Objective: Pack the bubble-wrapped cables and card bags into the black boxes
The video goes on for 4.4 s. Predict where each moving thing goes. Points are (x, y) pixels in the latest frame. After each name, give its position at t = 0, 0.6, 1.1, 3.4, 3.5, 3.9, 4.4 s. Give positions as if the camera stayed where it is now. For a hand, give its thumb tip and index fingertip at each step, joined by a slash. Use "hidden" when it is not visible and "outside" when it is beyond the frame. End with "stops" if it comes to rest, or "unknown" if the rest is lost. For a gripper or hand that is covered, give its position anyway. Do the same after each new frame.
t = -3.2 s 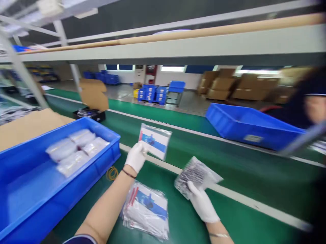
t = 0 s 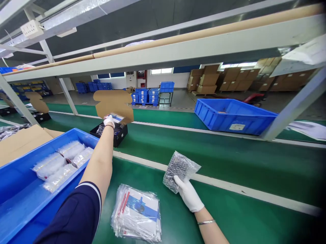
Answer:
bubble-wrapped black cable: (179, 171) (180, 173) (179, 171) (171, 136) (158, 132) (163, 135) (169, 138)
black box with brown lid: (109, 134) (117, 135) (124, 138) (158, 148) (160, 149) (168, 149) hidden
right hand: (176, 175)/(174, 167) (175, 175)/(173, 167) (175, 175)/(173, 166) (169, 142)/(169, 139) (159, 137)/(161, 131) unknown

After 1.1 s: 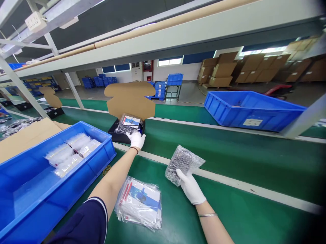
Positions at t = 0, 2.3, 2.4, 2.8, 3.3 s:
bubble-wrapped black cable: (183, 165) (175, 129) (162, 126) (167, 129) (173, 132)
black box with brown lid: (127, 131) (161, 142) (163, 142) (172, 143) hidden
left hand: (144, 134)/(142, 136) (159, 133)/(157, 136) unknown
right hand: (178, 168)/(176, 160) (173, 135)/(173, 133) (163, 130)/(165, 125) unknown

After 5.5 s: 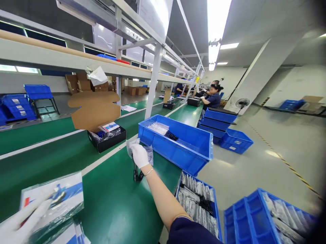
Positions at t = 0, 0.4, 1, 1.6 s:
bubble-wrapped black cable: (134, 149) (62, 186) stops
blue and white card bag: hidden (80, 207) (91, 194) (92, 195)
right hand: (132, 147)/(130, 147) (61, 190)/(54, 188) (64, 186)/(66, 180) (65, 187)/(65, 179)

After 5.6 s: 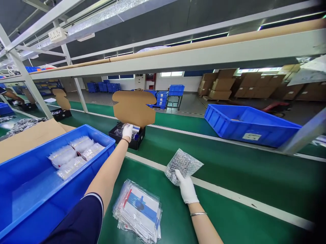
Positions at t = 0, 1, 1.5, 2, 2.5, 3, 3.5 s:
bubble-wrapped black cable: (182, 167) (181, 166) (181, 166) (181, 156) (150, 135) hidden hidden
black box with brown lid: (127, 136) (140, 138) (146, 141) (154, 144) (162, 147) (171, 148) (181, 150)
right hand: (176, 169)/(177, 164) (176, 168)/(176, 163) (177, 168)/(176, 163) (178, 160)/(175, 158) (147, 134)/(150, 135) (149, 137)/(152, 136) (160, 166)/(165, 165)

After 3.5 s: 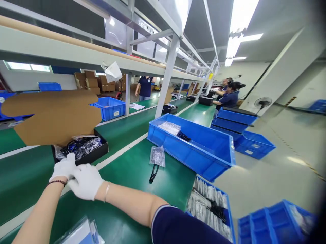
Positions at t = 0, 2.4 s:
bubble-wrapped black cable: (157, 157) (59, 192)
blue and white card bag: (81, 235) (91, 211)
black box with brown lid: (81, 150) (114, 138)
left hand: (78, 164)/(75, 159) (72, 196)/(77, 191)
right hand: (65, 187)/(72, 179) (68, 189)/(67, 183)

